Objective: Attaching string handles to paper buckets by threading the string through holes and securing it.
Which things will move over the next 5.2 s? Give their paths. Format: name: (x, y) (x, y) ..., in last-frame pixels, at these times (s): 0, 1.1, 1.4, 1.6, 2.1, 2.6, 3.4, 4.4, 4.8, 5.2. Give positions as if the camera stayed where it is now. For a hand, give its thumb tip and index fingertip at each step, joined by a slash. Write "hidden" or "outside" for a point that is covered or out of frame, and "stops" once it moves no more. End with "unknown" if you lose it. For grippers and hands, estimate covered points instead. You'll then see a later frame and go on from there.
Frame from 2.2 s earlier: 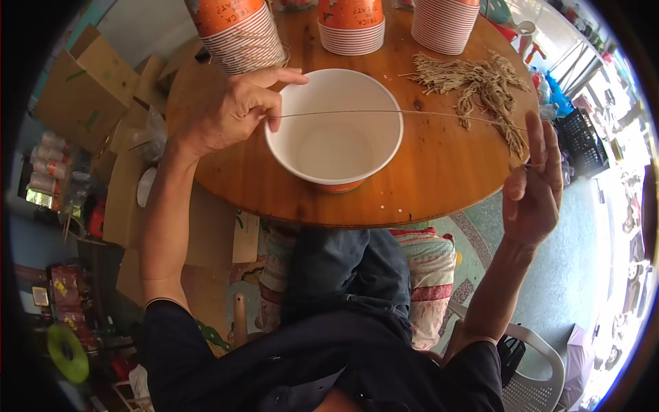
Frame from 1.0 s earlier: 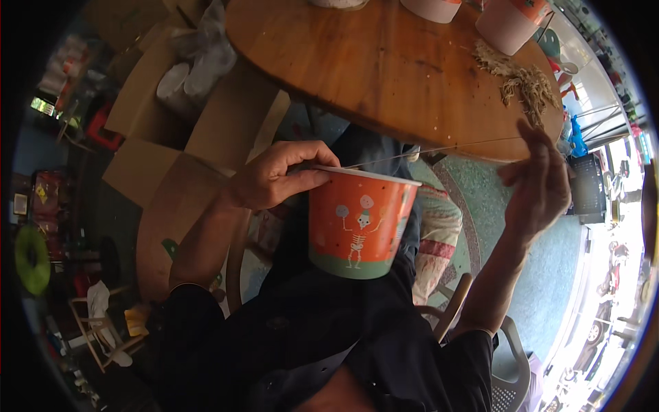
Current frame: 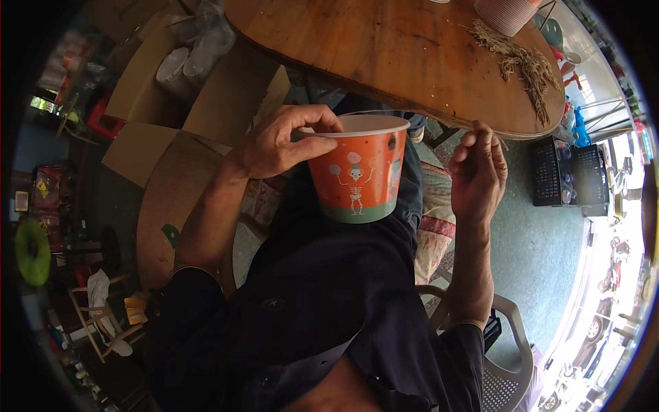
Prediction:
orange Halloween paper bucket: (357, 168) (353, 174) (355, 176) stops
tan twine string: (396, 111) (397, 120) (389, 139) (387, 140) (385, 142) (391, 141) (412, 150) (389, 178) (381, 173) (382, 117)
left hand: (336, 144)/(341, 141) (338, 166)/(352, 159) (343, 160)/(347, 154) (357, 169)/(357, 156) (346, 161)/(353, 155) (339, 161)/(343, 156) (349, 168)/(359, 139) (373, 172)/(379, 164) (372, 174)/(377, 169) (364, 189)/(362, 163)
right hand: (490, 135)/(473, 122) (408, 158)/(397, 159) (393, 166)/(388, 166) (393, 170)/(387, 171) (388, 176)/(380, 178) (390, 167)/(384, 167) (432, 150)/(423, 153) (387, 191)/(393, 181) (390, 186)/(391, 177) (488, 170)/(483, 167)

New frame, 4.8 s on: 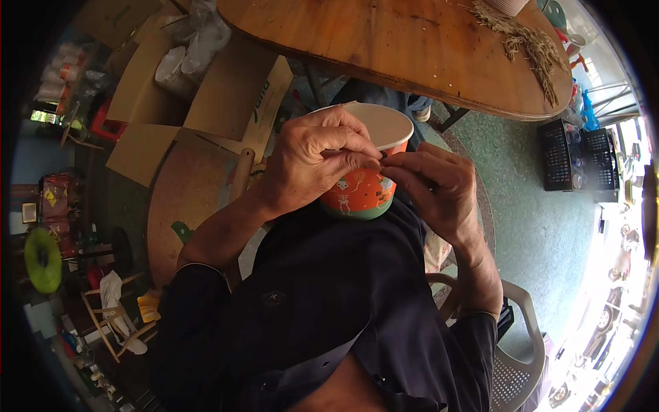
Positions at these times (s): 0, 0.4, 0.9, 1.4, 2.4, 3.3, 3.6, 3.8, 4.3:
orange Halloween paper bucket: (362, 165) (360, 163) (358, 164) (356, 164) (358, 164) (352, 160) (368, 159) (367, 167) (386, 167)
tan twine string: (381, 158) (379, 99) (386, 125) (387, 126) (388, 126) (405, 123) (381, 110) (378, 127) (408, 170)
left hand: (372, 159)/(376, 153) (365, 175)/(361, 148) (359, 178)/(361, 134) (356, 181)/(361, 142) (350, 145)/(369, 131) (357, 128)/(352, 134) (367, 171)/(370, 173) (367, 132)/(366, 147) (403, 146)/(393, 150)
right hand: (392, 171)/(392, 161) (494, 149)/(488, 146) (391, 185)/(394, 180) (387, 183)/(391, 179) (382, 178)/(388, 174) (404, 170)/(406, 163) (431, 127)/(443, 123) (402, 154)/(408, 144) (430, 172)/(436, 163)

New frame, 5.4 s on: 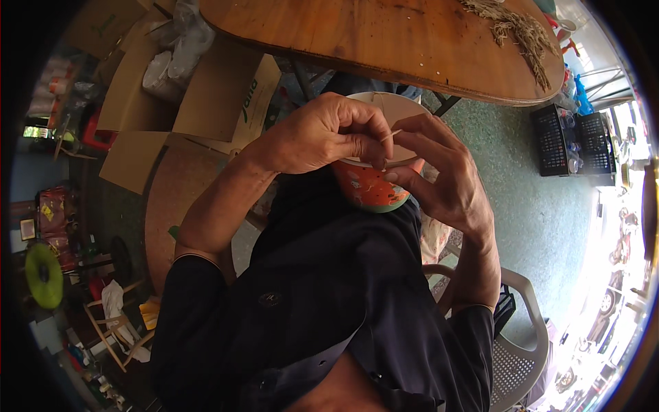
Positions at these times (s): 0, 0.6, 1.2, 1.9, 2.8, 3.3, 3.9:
tan twine string: (391, 135) (395, 136) (390, 139) (404, 149) (413, 163) (398, 130) (394, 151)
left hand: (381, 149)/(387, 155) (379, 146)/(395, 147) (385, 149)/(382, 143) (391, 146)/(389, 137) (401, 175)/(406, 168) (390, 143)/(388, 144) (382, 128)/(389, 121)
right hand: (396, 161)/(394, 142) (396, 158)/(397, 148) (409, 161)/(410, 156) (417, 158)/(419, 154) (427, 159)/(427, 161) (405, 160)/(398, 139) (410, 168)/(408, 161)

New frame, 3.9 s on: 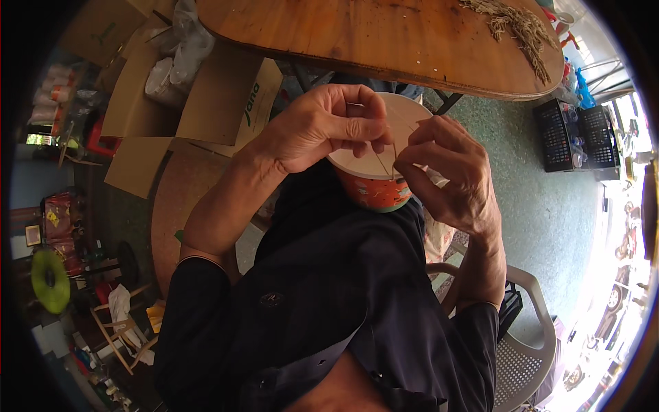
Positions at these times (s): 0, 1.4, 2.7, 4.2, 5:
orange Halloween paper bucket: (381, 154) (395, 171) (397, 177) stops
tan twine string: (391, 149) (376, 149) (386, 150) (394, 147) (393, 147)
left hand: (379, 126)/(386, 119) (375, 135)/(386, 132) (385, 134)/(392, 138) (388, 137)/(385, 127) (381, 129)/(386, 124)
right hand: (408, 166)/(406, 158) (546, 260)/(566, 213) (439, 151)/(426, 76) (403, 150)/(413, 152) (408, 146)/(412, 143)

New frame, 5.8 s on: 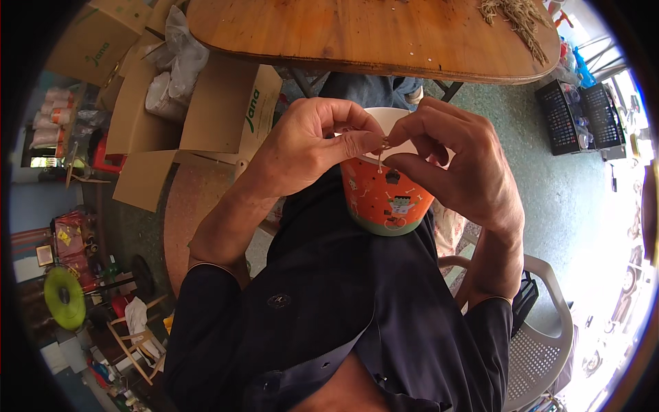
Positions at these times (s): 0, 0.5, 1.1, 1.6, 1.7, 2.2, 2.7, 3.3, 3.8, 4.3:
orange Halloween paper bucket: (389, 175) (390, 176) (394, 177) (393, 173) (393, 174) (419, 171) (328, 107) outside hidden hidden
tan twine string: (383, 147) (382, 148) (395, 148) (401, 146) (401, 146) (434, 131) (321, 73) hidden hidden outside
left hand: (378, 139)/(379, 136) (378, 135)/(381, 136) (383, 146)/(384, 146) (395, 159)/(390, 154) (392, 157)/(389, 155) (386, 181)/(379, 178) (262, 42)/(269, 45) outside (289, 2)/outside unknown
right hand: (398, 158)/(407, 144) (391, 149)/(397, 134) (413, 136)/(424, 129) (420, 142)/(428, 132) (418, 141)/(425, 134) (484, 82)/(485, 77) (372, 199)/(384, 111) unknown

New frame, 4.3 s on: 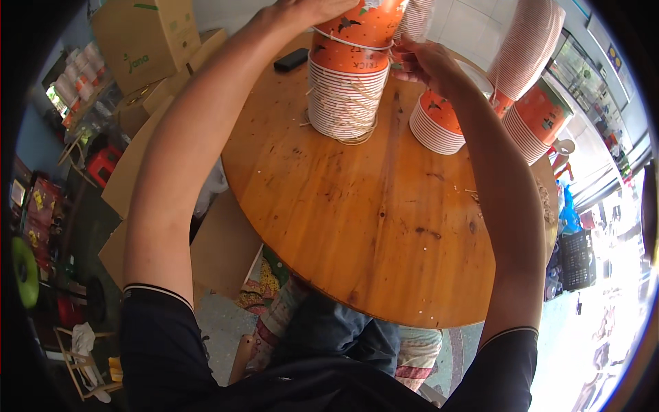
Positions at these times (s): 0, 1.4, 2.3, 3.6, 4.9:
orange Halloween paper bucket: (362, 19) (357, 37) stops
orange Halloween paper bucket: (445, 107) (452, 101) (524, 107) (408, 209) (408, 209)
left hand: outside (429, 149)/(443, 134) (435, 123)/(432, 106) (444, 305)/(450, 302) (512, 246)/(510, 238)
right hand: (399, 31)/(391, 49) (460, 76)/(461, 70) (580, 155)/(568, 141) (519, 214)/(519, 207) (515, 241)/(515, 238)

